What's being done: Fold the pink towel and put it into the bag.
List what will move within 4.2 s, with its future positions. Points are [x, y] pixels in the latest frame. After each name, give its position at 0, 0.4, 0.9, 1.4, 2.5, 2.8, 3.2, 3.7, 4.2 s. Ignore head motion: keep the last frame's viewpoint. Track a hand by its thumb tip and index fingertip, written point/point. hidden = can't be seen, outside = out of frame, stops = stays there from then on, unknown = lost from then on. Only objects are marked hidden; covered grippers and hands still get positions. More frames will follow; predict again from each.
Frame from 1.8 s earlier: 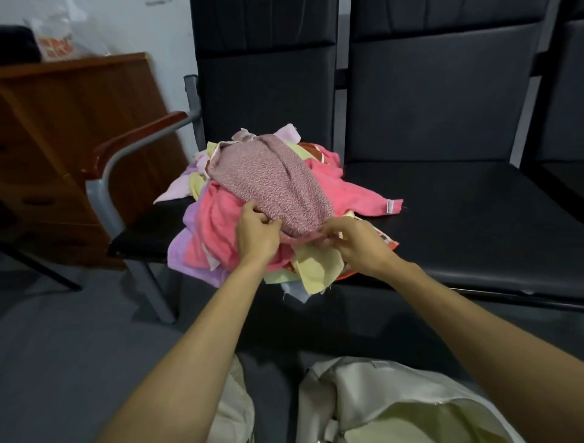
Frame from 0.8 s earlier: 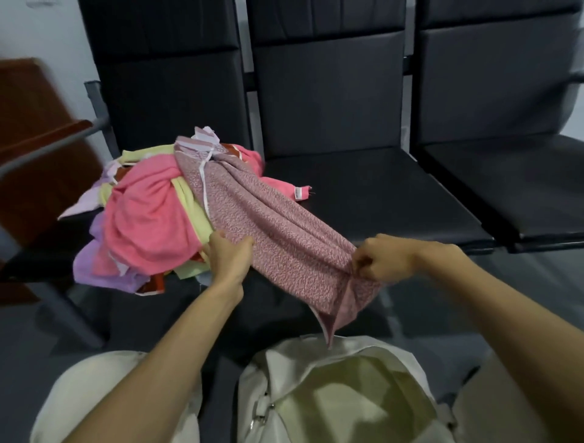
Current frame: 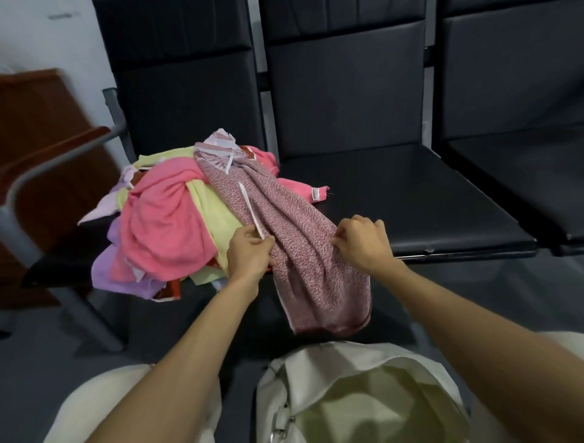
mauve leaf-patterned towel: [294, 239] [319, 250] [307, 255] [324, 267] [353, 271] [339, 274] [330, 283] [344, 305] [351, 267]
left hand: [272, 235]/[258, 225] [297, 254]/[299, 247] [280, 247]/[276, 262] [272, 268]/[279, 254] [231, 209]/[238, 213] [232, 216]/[219, 213] [234, 244]/[235, 239] [256, 216]/[267, 217] [230, 200]/[225, 199]
right hand: [331, 233]/[338, 232] [375, 256]/[384, 257] [342, 233]/[343, 220] [381, 246]/[380, 248] [469, 208]/[468, 213] [445, 212]/[439, 198] [434, 217]/[435, 214] [422, 220]/[420, 223] [479, 170]/[474, 170]

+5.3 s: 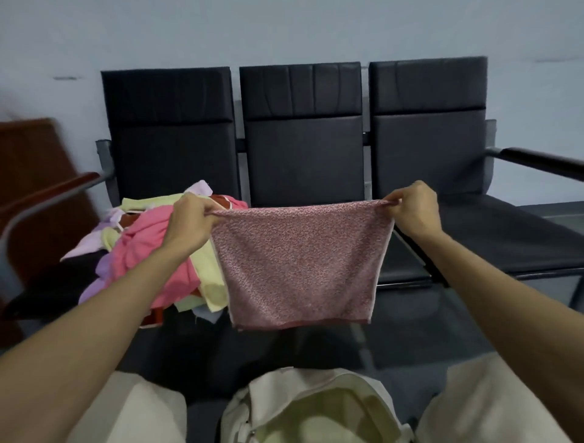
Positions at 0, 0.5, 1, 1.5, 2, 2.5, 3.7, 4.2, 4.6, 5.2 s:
mauve leaf-patterned towel: [299, 265] [300, 255] [300, 260] [312, 259] [312, 231] [314, 258] [317, 263] [319, 265] [319, 270] [270, 270]
left hand: [225, 218]/[223, 209] [210, 187]/[211, 179] [214, 198]/[220, 198] [235, 215]/[243, 211] [251, 187]/[258, 185] [271, 266]/[275, 265] [265, 266]/[261, 268] [269, 272]/[256, 268] [276, 268]/[273, 271] [242, 232]/[245, 228]
right hand: [384, 207]/[383, 202] [402, 178]/[388, 173] [396, 195]/[389, 187] [391, 199]/[379, 201] [365, 174]/[358, 173] [374, 258]/[368, 260] [378, 248]/[381, 255] [373, 261]/[383, 264] [369, 265]/[380, 267] [315, 268]/[316, 272]

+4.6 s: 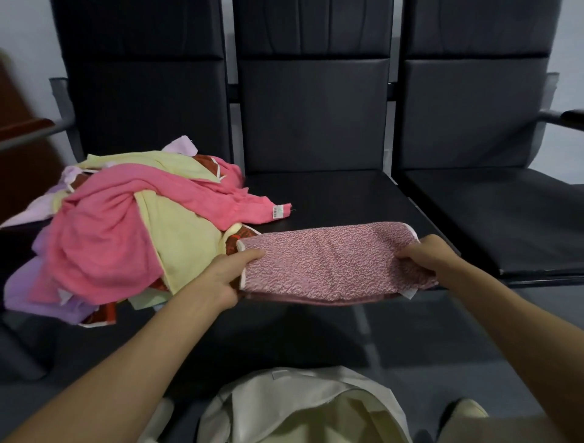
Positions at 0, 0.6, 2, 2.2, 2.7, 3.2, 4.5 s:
mauve leaf-patterned towel: [328, 262] [267, 262] [327, 297] [349, 353] outside outside [331, 425]
left hand: [269, 257]/[265, 259] [221, 206]/[226, 200] [282, 283]/[280, 271] [296, 342]/[300, 326] outside outside [297, 372]/[299, 361]
right hand: [394, 255]/[408, 258] [323, 257]/[322, 261] [353, 273]/[341, 264] [377, 325]/[366, 323] outside outside/[334, 436] [337, 401]/[333, 406]

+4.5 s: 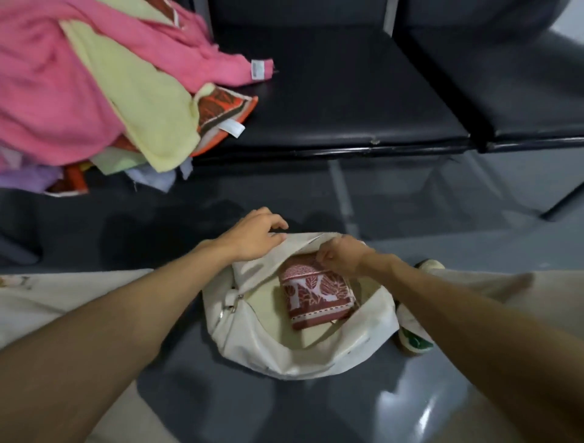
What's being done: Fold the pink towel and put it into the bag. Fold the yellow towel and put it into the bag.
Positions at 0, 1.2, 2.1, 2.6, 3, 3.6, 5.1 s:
bright pink towel: [50, 82] [70, 70] [264, 142] [268, 146] [265, 165] [274, 163] [296, 198]
left hand: [286, 234]/[288, 227] [80, 88]/[80, 113] [205, 71]/[219, 61] [227, 123]/[216, 127] [250, 140]/[255, 138] [236, 114]/[239, 112] [216, 151]/[220, 141]
right hand: [323, 258]/[319, 263] [146, 112]/[146, 109] [311, 70]/[302, 69] [323, 122]/[317, 112] [277, 112]/[285, 109] [311, 128]/[316, 112] [361, 159]/[364, 162]

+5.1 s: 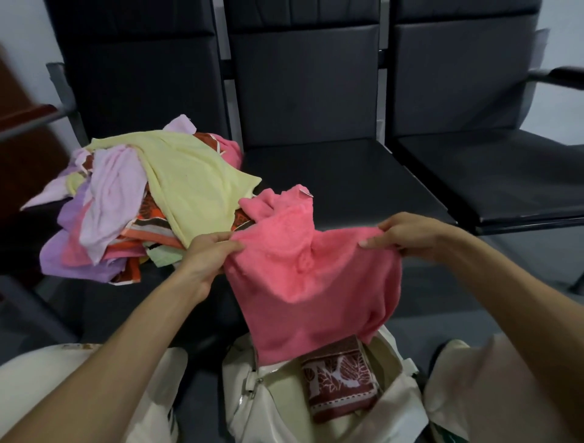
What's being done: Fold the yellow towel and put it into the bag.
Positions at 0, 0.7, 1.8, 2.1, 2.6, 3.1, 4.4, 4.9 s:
bright pink towel: [310, 279] [303, 259] [304, 272] [310, 275] [317, 270] [308, 245] [301, 257] [304, 257]
left hand: [243, 247]/[246, 238] [199, 201]/[207, 201] [222, 205]/[229, 218] [244, 200]/[258, 213] [204, 189]/[204, 188] [190, 206]/[202, 203] [202, 200]/[206, 200] [213, 208]/[209, 203]
right hand: [358, 250]/[362, 251] [388, 187]/[392, 181] [354, 204]/[360, 214] [344, 197]/[341, 203] [413, 164]/[408, 167] [408, 166]/[402, 159] [399, 180]/[390, 175] [409, 191]/[397, 191]

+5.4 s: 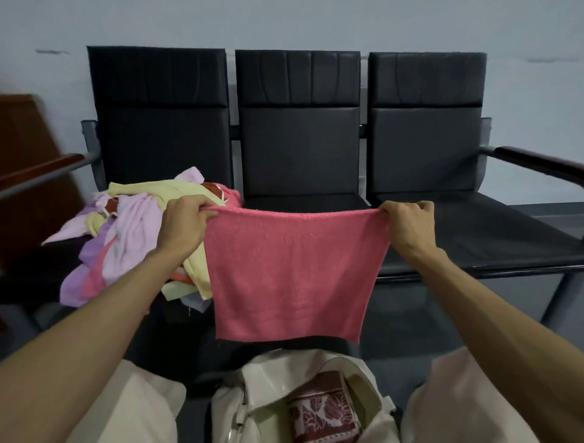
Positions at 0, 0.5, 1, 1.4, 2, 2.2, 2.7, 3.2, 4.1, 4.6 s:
bright pink towel: [292, 272] [300, 256] [301, 241] [306, 268] [296, 253] [299, 253] [301, 259] [301, 261] [333, 266] [318, 270]
left hand: [213, 206]/[217, 205] [217, 184]/[221, 185] [237, 170]/[241, 172] [255, 237]/[258, 244] [257, 251]/[265, 248] [249, 237]/[256, 233] [254, 273]/[258, 278] [248, 259]/[232, 251] [279, 262]/[267, 259] [264, 259]/[263, 262]
right hand: [393, 215]/[380, 211] [388, 185]/[381, 186] [365, 177]/[365, 180] [353, 243]/[347, 245] [338, 245]/[332, 245] [350, 229]/[343, 224] [366, 257]/[366, 265] [359, 255]/[376, 248] [389, 249]/[396, 259] [367, 251]/[372, 254]

